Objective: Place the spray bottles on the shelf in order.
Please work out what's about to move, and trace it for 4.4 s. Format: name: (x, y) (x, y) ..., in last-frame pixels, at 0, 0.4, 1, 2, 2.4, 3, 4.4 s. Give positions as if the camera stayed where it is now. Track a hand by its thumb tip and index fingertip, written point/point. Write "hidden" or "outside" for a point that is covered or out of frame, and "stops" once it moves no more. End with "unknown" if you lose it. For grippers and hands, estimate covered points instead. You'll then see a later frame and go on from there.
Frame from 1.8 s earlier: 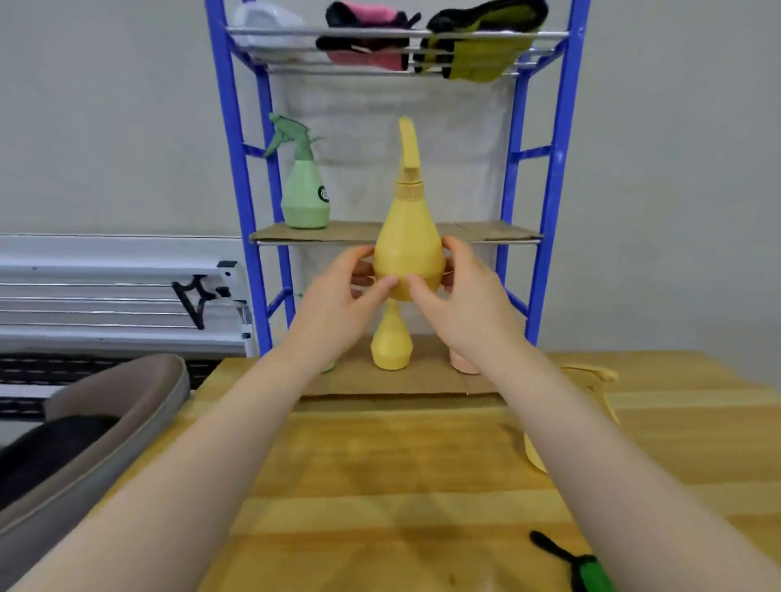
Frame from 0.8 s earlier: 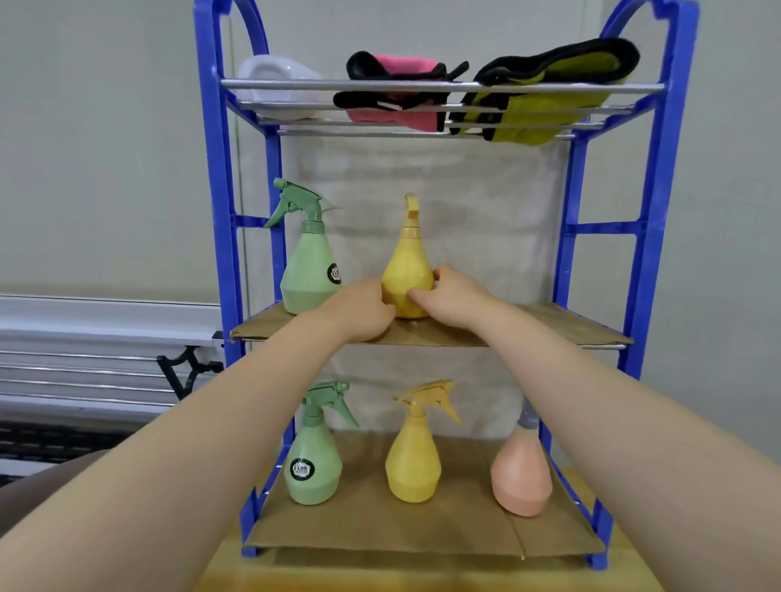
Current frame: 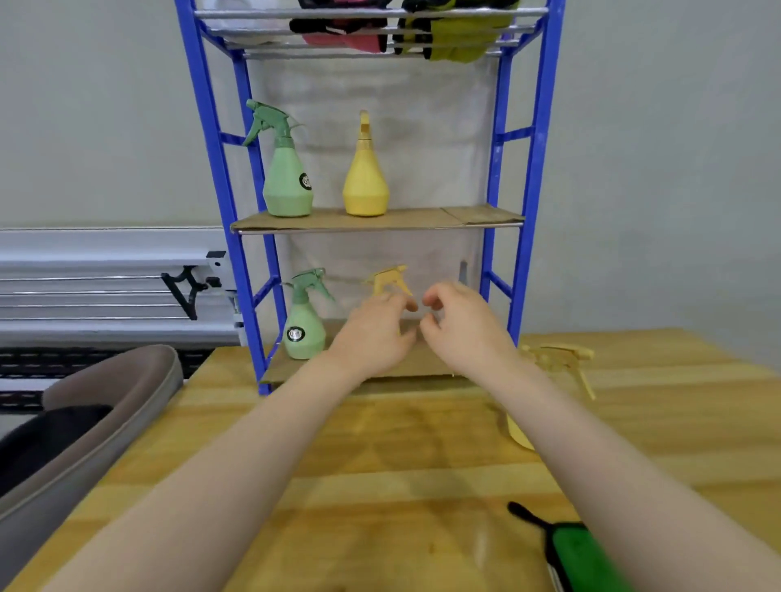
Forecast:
large yellow spray bottle: (527, 409) (527, 409) (542, 405) (487, 237) (456, 161) (463, 174) (468, 186)
left hand: (416, 330)/(413, 311) (478, 429)/(475, 397) (545, 454)/(519, 401) (481, 282)/(456, 251) (447, 191)/(428, 174) (438, 197)/(445, 198) (305, 337)/(309, 309)
right hand: (425, 311)/(425, 300) (507, 422)/(501, 411) (543, 447)/(565, 411) (480, 276)/(503, 248) (447, 186)/(471, 175) (454, 192)/(468, 193) (363, 325)/(378, 304)

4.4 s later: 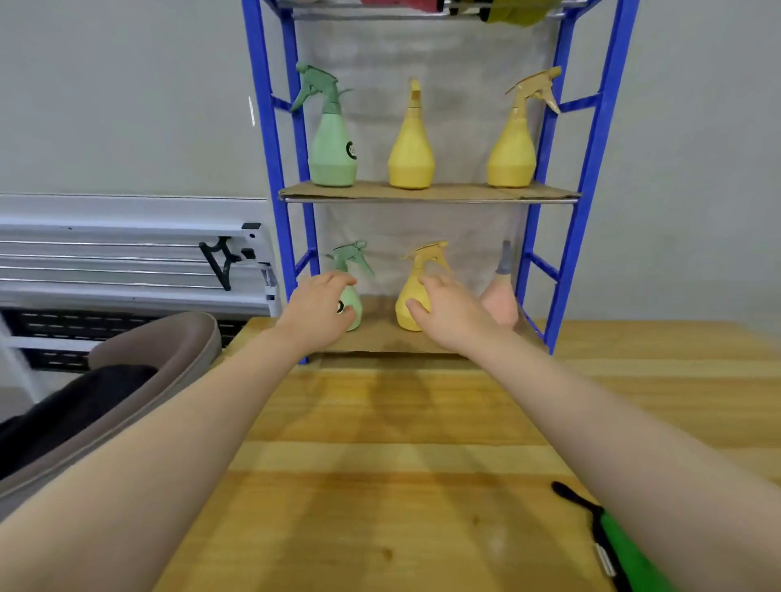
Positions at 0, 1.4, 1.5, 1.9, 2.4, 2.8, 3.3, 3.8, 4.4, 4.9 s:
left hand: (349, 307)/(352, 279) (314, 361)/(305, 337) (314, 361)/(305, 337) (314, 362)/(303, 336) (314, 363)/(304, 337) (313, 363)/(304, 337) (315, 361)/(312, 336) stops
right hand: (409, 297)/(422, 277) (331, 308)/(347, 287) (331, 310)/(346, 291) (323, 305)/(356, 286) (321, 312)/(346, 284) (318, 310)/(347, 283) (350, 319)/(377, 296) (419, 303)/(449, 286) (395, 294)/(430, 285) (400, 307)/(423, 280)

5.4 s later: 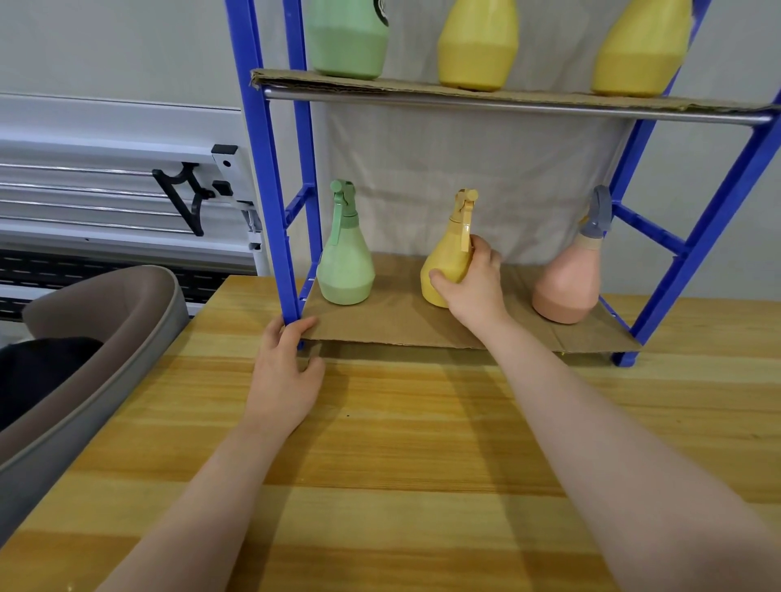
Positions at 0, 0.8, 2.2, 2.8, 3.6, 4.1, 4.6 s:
pink spray bottle with gray nozzle: (571, 275) (571, 275) (555, 261) (547, 266) (566, 265) (568, 265) (573, 267)
left hand: (318, 357)/(314, 313) (335, 379)/(341, 328) (336, 379)/(347, 325) stops
right hand: (430, 272)/(467, 237) (542, 306)/(565, 282) (545, 263)/(592, 241) (526, 262)/(570, 242) (542, 267)/(587, 250) (543, 275)/(593, 251) (548, 276)/(596, 256)

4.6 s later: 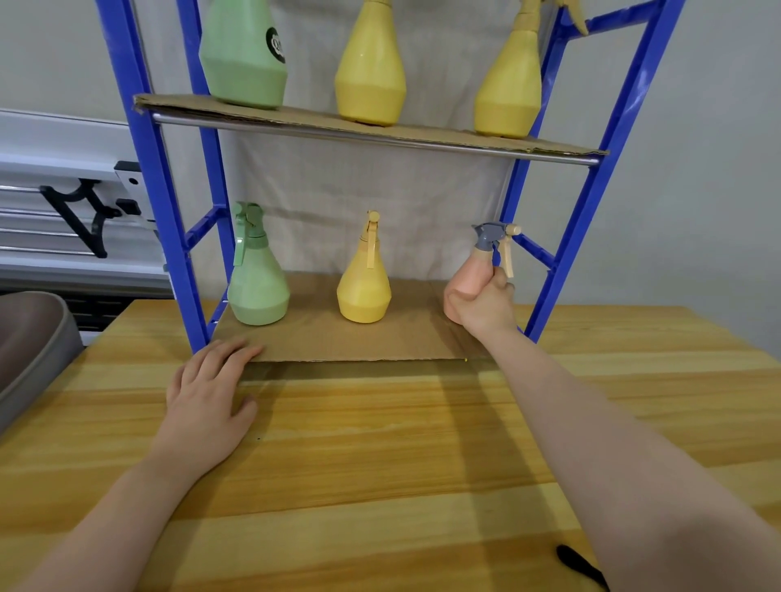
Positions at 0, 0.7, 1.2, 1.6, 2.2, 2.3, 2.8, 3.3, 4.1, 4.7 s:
pink spray bottle with gray nozzle: (471, 282) (466, 298) stops
large green spray bottle: (243, 50) (243, 50) (243, 50) (243, 50) (246, 33) (246, 34) (249, 35) (248, 37) (236, 32) (238, 31)
left hand: (249, 402)/(259, 345) (235, 394)/(217, 338) (237, 391)/(232, 342) (237, 384)/(232, 337) (237, 384)/(233, 340) (230, 380)/(222, 333) (195, 198)/(167, 123) (197, 168)/(174, 113) (181, 176)/(168, 94) (175, 181)/(165, 100)
right hand: (453, 290)/(493, 272) (425, 321)/(474, 294) (314, 148)/(320, 121) (256, 50)/(314, 16) (191, 15)/(270, 13) (196, 13)/(267, 18) (198, 22)/(272, 30) (189, 36)/(271, 28) (206, 34)/(271, 36) (350, 41)/(419, 31)

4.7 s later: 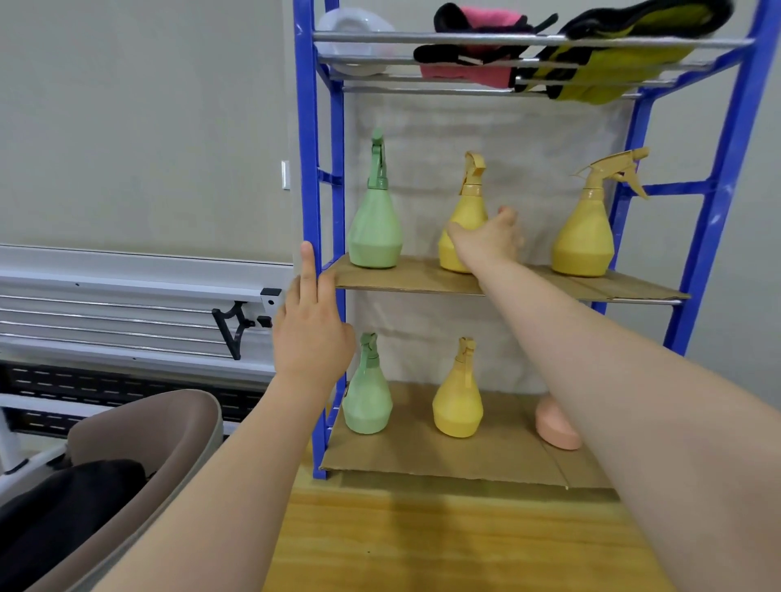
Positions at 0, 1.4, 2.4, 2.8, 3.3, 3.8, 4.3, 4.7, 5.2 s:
left hand: (330, 326)/(331, 274) (320, 324)/(329, 277) (321, 331)/(330, 278) (323, 331)/(328, 275) (323, 328)/(327, 276) (453, 315)/(465, 272) (466, 311)/(477, 291) (473, 304)/(479, 290) (467, 306)/(478, 292)
right hand: (454, 223)/(504, 209) (455, 224)/(472, 211) (451, 231)/(494, 215) (471, 227)/(514, 207) (590, 252)/(627, 230) (584, 245)/(622, 234) (569, 237)/(600, 224) (562, 239)/(613, 223) (557, 253)/(609, 227)

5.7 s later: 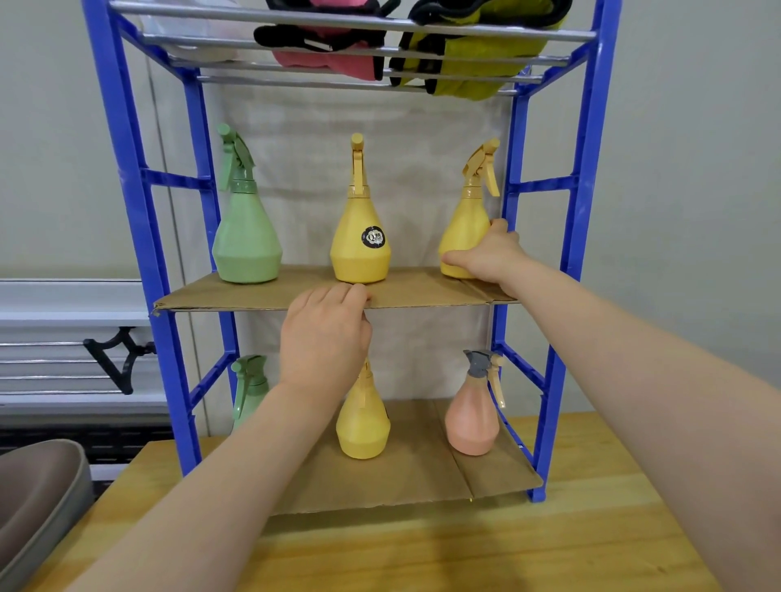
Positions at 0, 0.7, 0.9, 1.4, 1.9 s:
left hand: (350, 319)/(357, 306) (351, 322)/(359, 306) (359, 319)/(365, 291) (415, 438)/(415, 376) outside
right hand: (443, 254)/(495, 223) (445, 252)/(499, 225) (450, 259)/(501, 229) (546, 398)/(560, 330) outside

